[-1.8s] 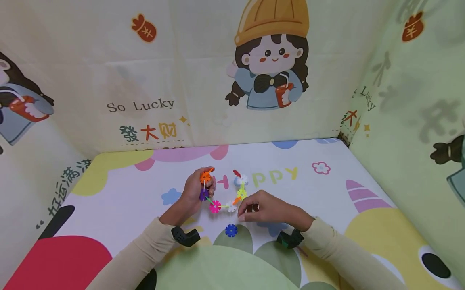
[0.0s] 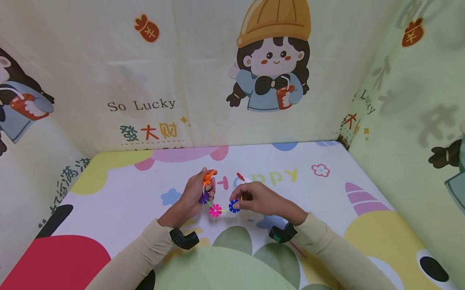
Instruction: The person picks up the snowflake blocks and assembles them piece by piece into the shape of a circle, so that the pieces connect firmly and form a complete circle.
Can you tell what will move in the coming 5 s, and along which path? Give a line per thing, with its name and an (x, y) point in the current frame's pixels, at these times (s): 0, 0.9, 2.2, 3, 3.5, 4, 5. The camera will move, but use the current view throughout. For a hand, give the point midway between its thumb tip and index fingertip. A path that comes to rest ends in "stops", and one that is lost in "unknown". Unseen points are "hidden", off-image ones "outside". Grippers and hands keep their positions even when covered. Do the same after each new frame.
multicolored snowflake block chain: (219, 198) (230, 203) (232, 205) (229, 198) stops
blue snowflake block: (235, 206) (229, 178) (232, 179) (224, 171) (227, 175) stops
left hand: (210, 171) (219, 175) (226, 179) (217, 176) (222, 178) stops
right hand: (232, 208) (230, 175) (230, 175) (244, 181) (240, 183) stops

